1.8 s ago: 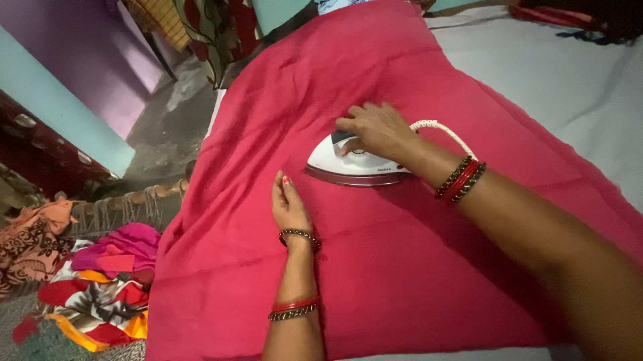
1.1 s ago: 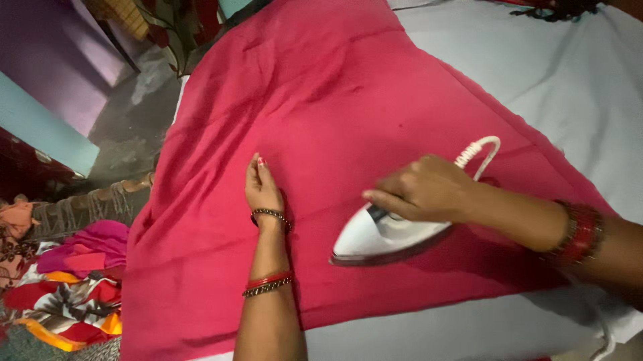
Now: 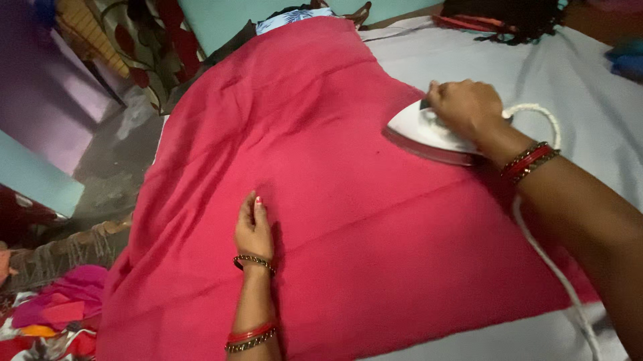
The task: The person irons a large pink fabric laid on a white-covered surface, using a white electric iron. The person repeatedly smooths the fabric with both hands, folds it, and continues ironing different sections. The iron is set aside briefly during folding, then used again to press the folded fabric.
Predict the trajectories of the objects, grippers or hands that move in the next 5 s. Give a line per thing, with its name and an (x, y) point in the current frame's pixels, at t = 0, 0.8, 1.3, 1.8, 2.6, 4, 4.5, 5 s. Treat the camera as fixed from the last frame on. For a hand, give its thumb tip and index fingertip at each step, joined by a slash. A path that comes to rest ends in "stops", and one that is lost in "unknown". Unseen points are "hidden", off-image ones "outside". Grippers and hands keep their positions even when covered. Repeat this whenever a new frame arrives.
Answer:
white electric iron: (442, 133) (445, 139) (482, 192) (517, 249) (429, 309) (383, 166) (433, 132) (414, 224)
left hand: (258, 205)/(252, 193) (309, 221)/(302, 204) (306, 217)/(300, 199) (306, 212)/(301, 196) (294, 210)/(296, 198) (278, 216)/(278, 205) (306, 233)/(297, 209) (298, 227)/(285, 205)
right hand: (433, 91)/(437, 111) (437, 96)/(446, 111) (476, 147)/(479, 152) (514, 202)/(515, 204) (420, 262)/(430, 265) (367, 116)/(383, 128) (434, 82)/(447, 111) (382, 194)/(416, 197)

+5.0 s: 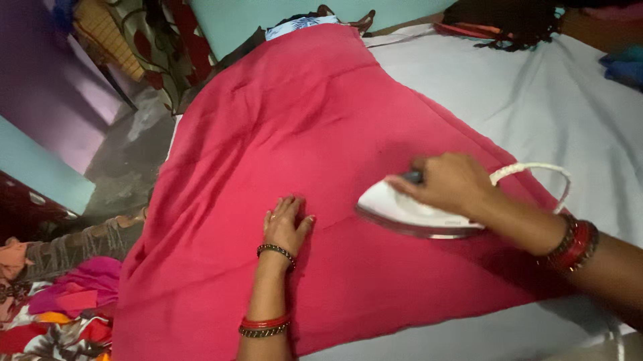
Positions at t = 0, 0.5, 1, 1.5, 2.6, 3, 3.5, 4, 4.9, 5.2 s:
white electric iron: (422, 209) (335, 181) (312, 159) (414, 127) (439, 183) (381, 237) (307, 184) (258, 211) (280, 332) (279, 319)
left hand: (311, 217)/(299, 197) (302, 218)/(263, 191) (305, 218)/(277, 199) (300, 219)/(279, 201) (285, 216)/(282, 201) (279, 216)/(277, 201) (248, 221)/(240, 199) (162, 237)/(159, 234) (200, 238)/(207, 226) (210, 238)/(215, 226)
right hand: (392, 181)/(423, 185) (301, 165)/(328, 155) (280, 135)/(308, 131) (391, 98)/(420, 105) (411, 162)/(435, 155) (354, 227)/(386, 209) (281, 153)/(297, 147) (230, 194)/(242, 182) (260, 326)/(266, 304) (260, 310)/(265, 282)

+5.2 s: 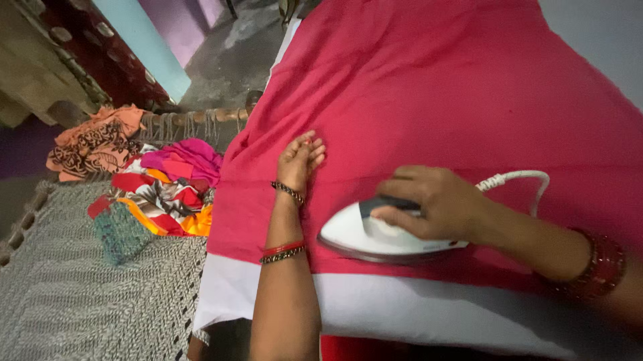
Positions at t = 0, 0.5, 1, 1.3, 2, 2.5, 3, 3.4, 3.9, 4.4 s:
white electric iron: (392, 234) (492, 134) (506, 161) (482, 233) (558, 139) (614, 91) (537, 86) (432, 89) (367, 116) (366, 187)
left hand: (306, 145)/(312, 136) (328, 144)/(333, 134) (383, 164)/(378, 145) (376, 161)/(373, 144) (380, 161)/(378, 146) (382, 163)/(377, 145) (377, 157)/(365, 137) (370, 155)/(350, 135) (316, 150)/(303, 120) (281, 135)/(270, 115)
right hand: (377, 219)/(382, 196) (486, 99)/(503, 96) (497, 126)/(511, 117) (464, 207)/(474, 190) (552, 101)/(572, 103) (622, 42)/outside (539, 40)/(558, 52) (421, 49)/(442, 57) (344, 83)/(365, 89) (336, 167)/(357, 158)

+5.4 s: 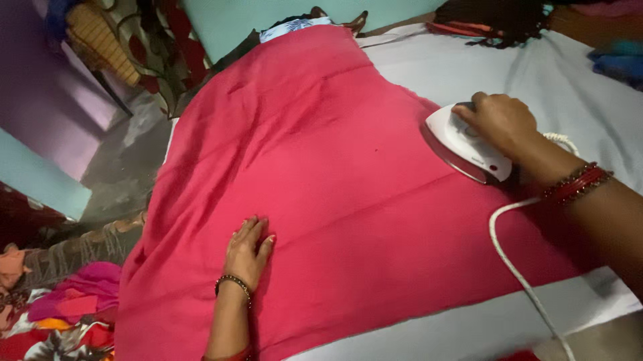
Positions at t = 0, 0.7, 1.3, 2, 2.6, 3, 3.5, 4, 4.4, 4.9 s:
white electric iron: (469, 143) (448, 220) (459, 231) (453, 127) (487, 167) (519, 223) (524, 282) (476, 297) (413, 300) (308, 332)
left hand: (271, 236)/(263, 218) (271, 229)/(262, 217) (369, 211)/(353, 190) (390, 192)/(377, 173) (384, 193)/(374, 176) (379, 188)/(370, 179) (378, 192)/(374, 185) (353, 202)/(353, 194) (291, 250)/(290, 234) (192, 312)/(194, 291)
right hand: (454, 110)/(477, 116) (419, 191)/(434, 186) (428, 202)/(457, 195) (439, 92)/(462, 101) (468, 133)/(481, 141) (498, 192)/(510, 194) (505, 275)/(513, 247) (458, 290)/(471, 264) (387, 298)/(411, 269) (269, 338)/(298, 299)

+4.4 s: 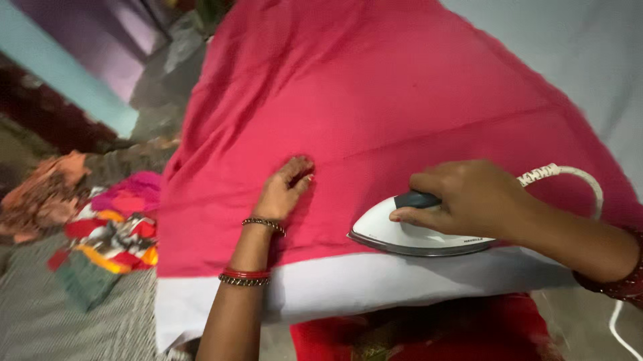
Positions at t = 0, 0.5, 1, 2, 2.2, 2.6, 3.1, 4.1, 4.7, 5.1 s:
white electric iron: (420, 227) (300, 253) (201, 283) (121, 305) (146, 297) (195, 294) (137, 303) (264, 186) (464, 128) (552, 115)
left hand: (308, 178)/(308, 163) (217, 224)/(218, 206) (161, 239)/(167, 226) (65, 289)/(79, 260) (66, 284)/(89, 253) (100, 259)/(129, 231) (70, 279)/(105, 244) (172, 245)/(149, 234) (261, 189)/(237, 176) (436, 166)/(417, 138)
right hand: (394, 222)/(424, 199) (279, 243)/(309, 216) (186, 272)/(219, 238) (109, 287)/(151, 252) (137, 280)/(181, 249) (191, 277)/(233, 243) (132, 284)/(174, 247) (243, 159)/(283, 153) (441, 92)/(486, 105) (527, 73)/(569, 89)

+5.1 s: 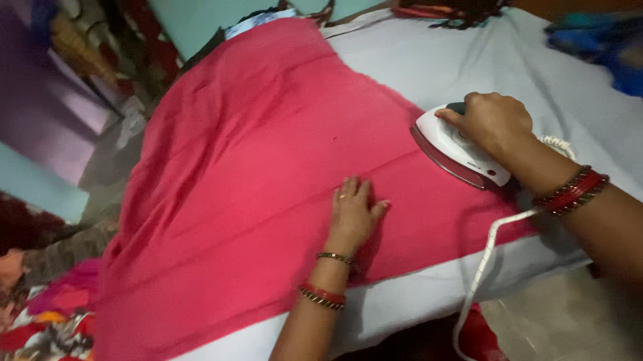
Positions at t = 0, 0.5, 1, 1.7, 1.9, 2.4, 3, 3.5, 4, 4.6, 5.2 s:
white electric iron: (462, 147) (519, 121) (561, 121) (507, 97) (507, 97) (507, 97) (507, 97) (507, 97) (507, 97) (507, 97) hidden
large pink fabric: (281, 170) (281, 170) (281, 170) (281, 170) (299, 187) (293, 182) (286, 165) (301, 151) (289, 151) (277, 148) (284, 125)
left hand: (387, 201)/(366, 179) (475, 193)/(476, 185) (490, 260)/(496, 249) (372, 288)/(370, 267) (363, 284)/(360, 275) (336, 287)/(341, 263) (178, 307)/(183, 284) (153, 222)/(151, 213) (189, 219)/(179, 196) (220, 246)/(222, 235) (155, 176)/(157, 175)
right hand: (436, 117)/(471, 124) (512, 83)/(532, 112) (587, 96)/(602, 95) (421, 268)/(410, 249) (434, 276)/(416, 251) (524, 189)/(507, 168) (519, 145)/(497, 139) (441, 84)/(438, 77) (413, 106)/(412, 90) (436, 158)/(431, 147) (421, 74)/(411, 67)

